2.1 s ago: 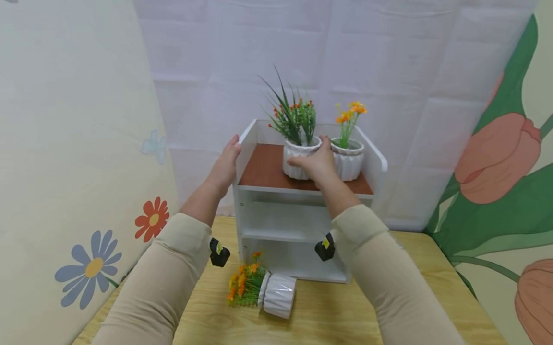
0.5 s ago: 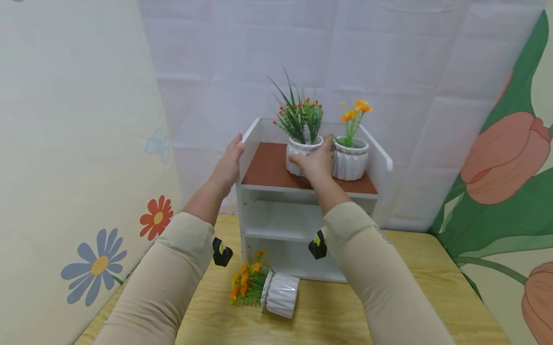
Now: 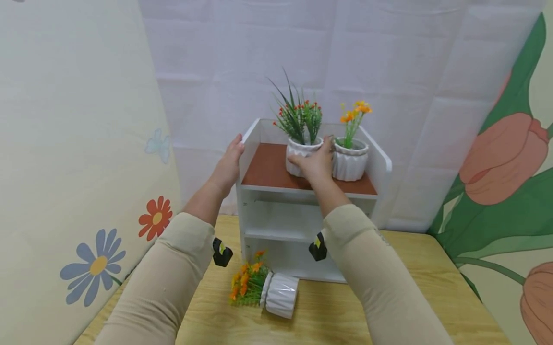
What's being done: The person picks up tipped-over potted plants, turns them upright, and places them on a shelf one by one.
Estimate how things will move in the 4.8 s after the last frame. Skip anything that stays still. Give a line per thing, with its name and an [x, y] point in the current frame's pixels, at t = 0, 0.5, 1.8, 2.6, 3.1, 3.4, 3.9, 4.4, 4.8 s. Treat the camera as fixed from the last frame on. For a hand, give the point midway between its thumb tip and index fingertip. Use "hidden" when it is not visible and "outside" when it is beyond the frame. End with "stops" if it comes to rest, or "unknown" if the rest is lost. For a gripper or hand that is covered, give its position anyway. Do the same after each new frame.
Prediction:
right hand: [299, 143] [299, 143] [304, 160] [298, 185] [291, 205] [286, 219] [276, 247] [270, 267] [266, 276]

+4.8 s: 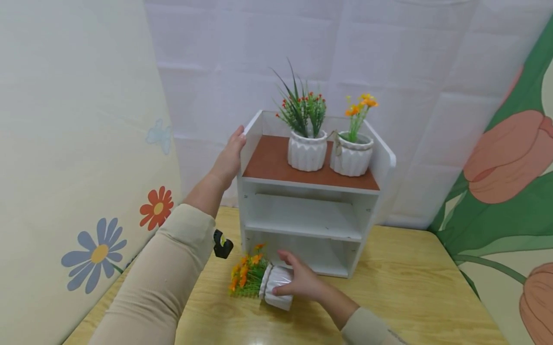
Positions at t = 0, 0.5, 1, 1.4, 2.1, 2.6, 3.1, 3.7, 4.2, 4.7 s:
white pot with bushy yellow and orange flowers: [267, 283] [267, 283] [267, 282] [267, 282] [276, 279] [284, 276] [290, 276] [298, 279] [304, 281] [308, 283]
right hand: [266, 270] [261, 277] [260, 282] [261, 282] [272, 280] [281, 277] [289, 278] [295, 282] [301, 283] [305, 286]

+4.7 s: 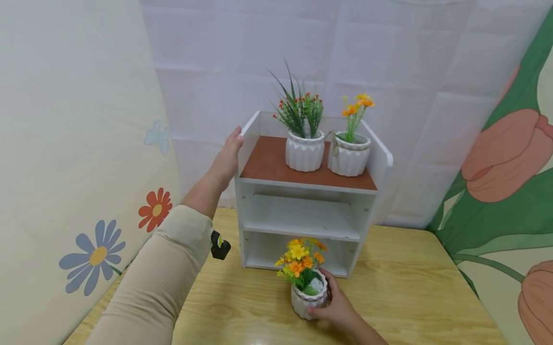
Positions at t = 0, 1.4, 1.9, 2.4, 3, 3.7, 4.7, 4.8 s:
white pot with bushy yellow and orange flowers: [307, 284] [307, 288] [304, 283] [297, 273] [289, 231] [275, 164] [266, 136] [266, 136]
right hand: [303, 287] [302, 291] [299, 287] [292, 277] [285, 236] [272, 169] [260, 141] [259, 141]

